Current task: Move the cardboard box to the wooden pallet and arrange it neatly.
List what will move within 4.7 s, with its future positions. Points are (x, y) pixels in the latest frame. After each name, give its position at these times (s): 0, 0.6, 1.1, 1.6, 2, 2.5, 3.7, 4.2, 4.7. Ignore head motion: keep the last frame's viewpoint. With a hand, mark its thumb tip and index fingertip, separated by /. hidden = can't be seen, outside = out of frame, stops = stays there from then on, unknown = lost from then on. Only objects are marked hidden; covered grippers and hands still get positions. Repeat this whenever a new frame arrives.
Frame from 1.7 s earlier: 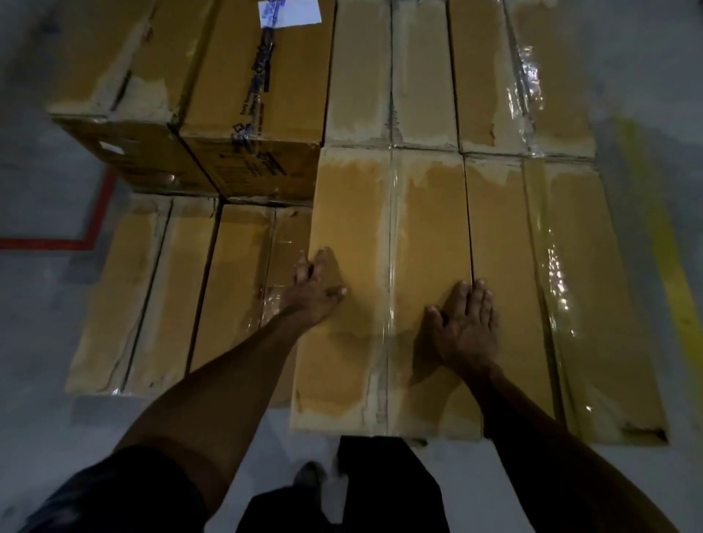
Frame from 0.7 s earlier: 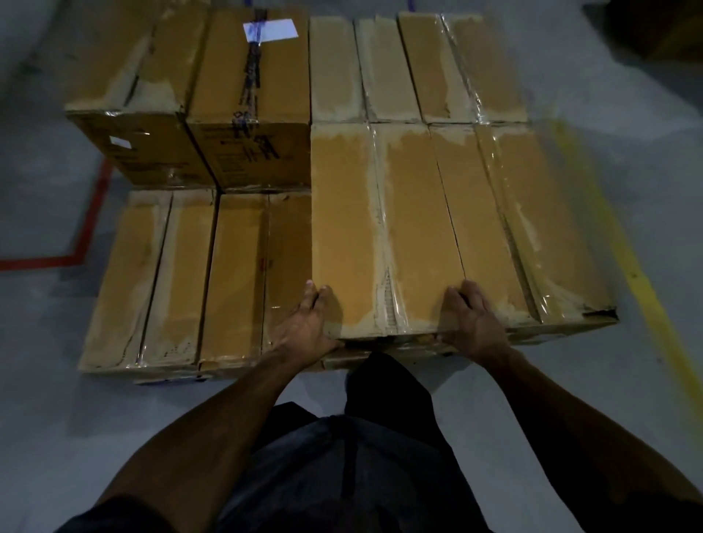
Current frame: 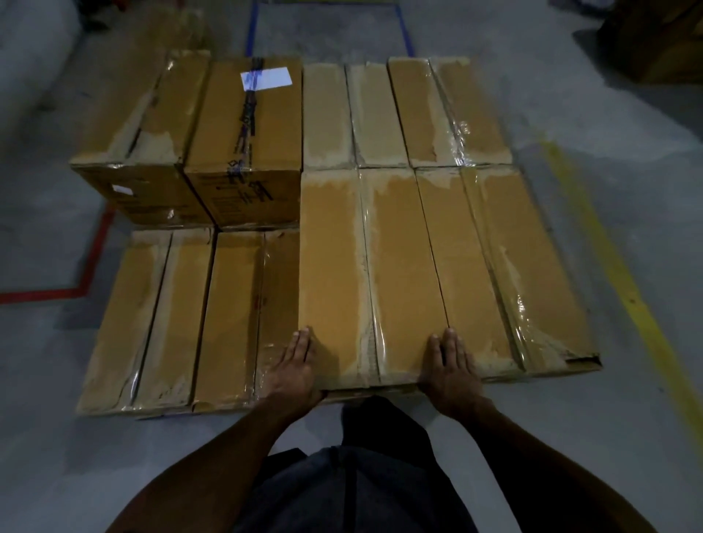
cardboard box with clear tape: (370, 275) (354, 266) (354, 266) (354, 266) (354, 266) (354, 266) hidden hidden hidden
left hand: (329, 385)/(308, 331) (353, 380)/(346, 347) (483, 484)/(454, 477) outside/(696, 485) outside/(688, 377) (673, 227)/(644, 225) outside outside outside
right hand: (416, 374)/(442, 333) (431, 408)/(448, 389) outside outside outside outside outside outside outside

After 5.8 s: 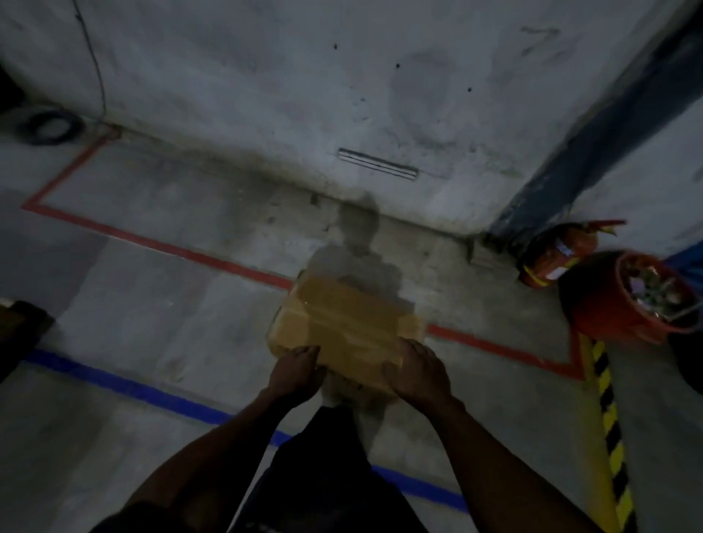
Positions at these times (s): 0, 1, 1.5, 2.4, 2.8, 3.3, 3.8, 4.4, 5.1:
cardboard box with brown tape: (346, 333) (349, 335) (341, 348) (340, 319) (293, 271) (207, 200) (98, 159) outside outside
left hand: (327, 363)/(316, 353) (345, 320)/(355, 319) (339, 352)/(339, 364) (327, 314)/(317, 336) (292, 262)/(260, 295) (175, 179)/(126, 212) (4, 72)/outside outside outside
right hand: (383, 360)/(400, 337) (375, 276)/(373, 272) (361, 310)/(362, 296) (350, 273)/(354, 266) (343, 201)/(342, 198) (268, 118)/(277, 118) (114, 45)/(133, 46) outside outside

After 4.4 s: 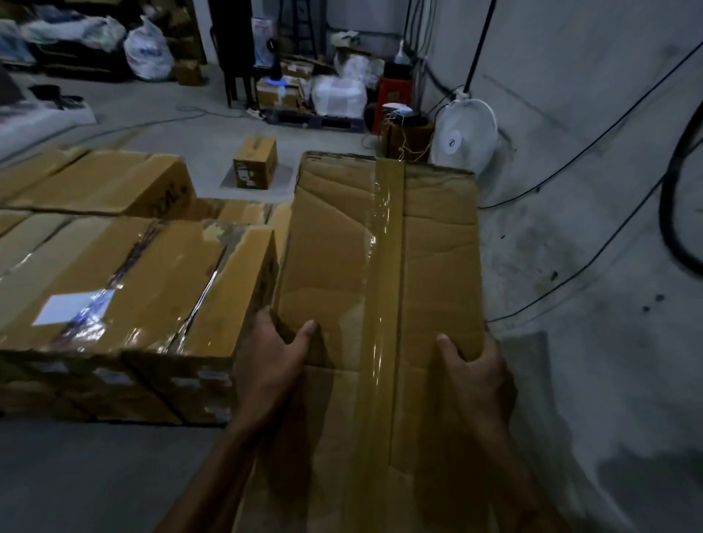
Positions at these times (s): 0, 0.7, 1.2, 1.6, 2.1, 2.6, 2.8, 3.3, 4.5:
cardboard box with brown tape: (376, 341) (384, 180) (358, 138) (341, 110) (331, 98) (313, 81) (298, 83) (267, 81) (253, 103)
left hand: (313, 318)/(282, 311) (352, 160)/(333, 162) (332, 125)/(317, 130) (317, 99)/(304, 103) (310, 89)/(298, 92) (296, 77)/(287, 80) (281, 80)/(274, 84) (256, 79)/(250, 84) (265, 104)/(273, 111)
right hand: (441, 332)/(463, 335) (418, 168)/(428, 177) (383, 127)/(393, 134) (361, 104)/(370, 110) (343, 90)/(350, 97) (323, 74)/(328, 80) (305, 74)/(310, 79) (267, 72)/(270, 77) (234, 91)/(225, 96)

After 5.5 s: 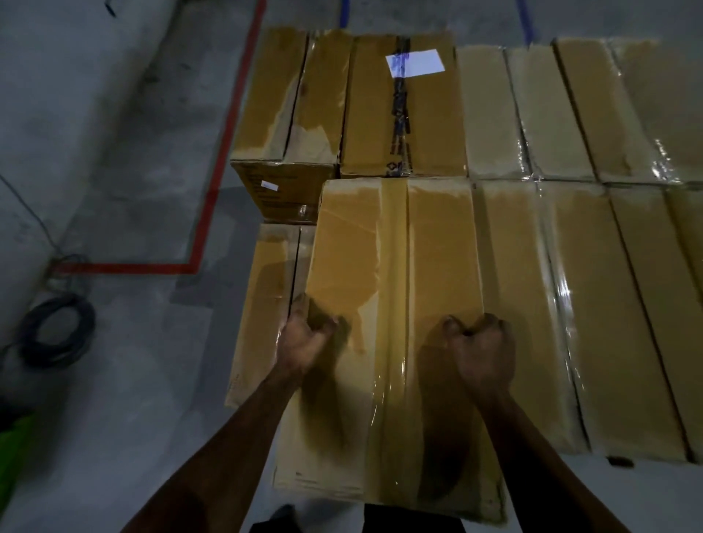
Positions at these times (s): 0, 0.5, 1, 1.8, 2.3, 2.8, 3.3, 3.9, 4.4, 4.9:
cardboard box with brown tape: (393, 335) (400, 300) (406, 295) (402, 320) (402, 326) (402, 326) (401, 324) (407, 356) stops
left hand: (344, 317)/(321, 303) (355, 302)/(322, 276) (359, 295)/(324, 274) (360, 419)/(322, 369) (347, 438)/(320, 373) (344, 434)/(320, 372) (341, 429)/(319, 370) (304, 462)/(280, 417) outside outside
right hand: (449, 319)/(477, 327) (446, 311)/(478, 303) (442, 311)/(472, 288) (437, 436)/(469, 381) (452, 442)/(465, 383) (451, 439)/(464, 384) (451, 435)/(465, 383) (403, 455)/(413, 419) outside outside

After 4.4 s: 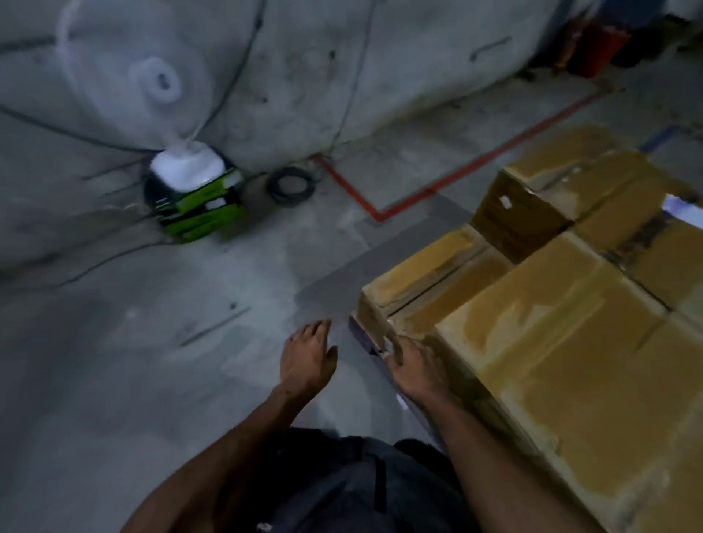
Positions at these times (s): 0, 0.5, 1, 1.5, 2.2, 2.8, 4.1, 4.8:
torn cardboard box with red sticker: hidden outside outside outside outside outside outside (157, 302)
left hand: (334, 345)/(326, 318) outside outside outside outside outside outside (47, 301)/(38, 319)
right hand: (386, 352)/(393, 342) (345, 485)/(341, 444) outside outside outside outside outside (152, 298)/(225, 288)

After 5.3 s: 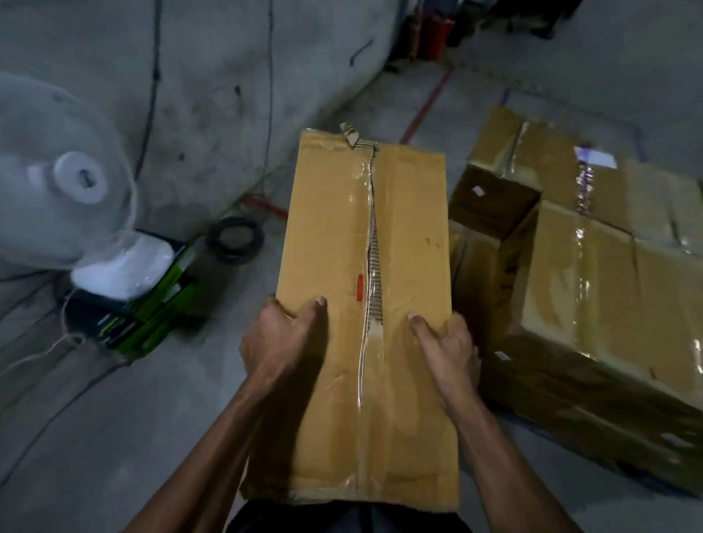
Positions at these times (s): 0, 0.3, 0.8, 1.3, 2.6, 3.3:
torn cardboard box with red sticker: (362, 319) (405, 293) (474, 251) (487, 247) (483, 248) (490, 238)
left hand: (320, 295)/(290, 307) (371, 255)/(348, 269) (463, 212)/(437, 230) (482, 211)/(454, 225) (473, 230)/(444, 222) (437, 289)/(431, 254)
right hand: (412, 312)/(436, 316) (453, 291)/(475, 304) (516, 245)/(528, 259) (526, 241)/(533, 253) (506, 257)/(532, 259) (495, 320)/(521, 303)

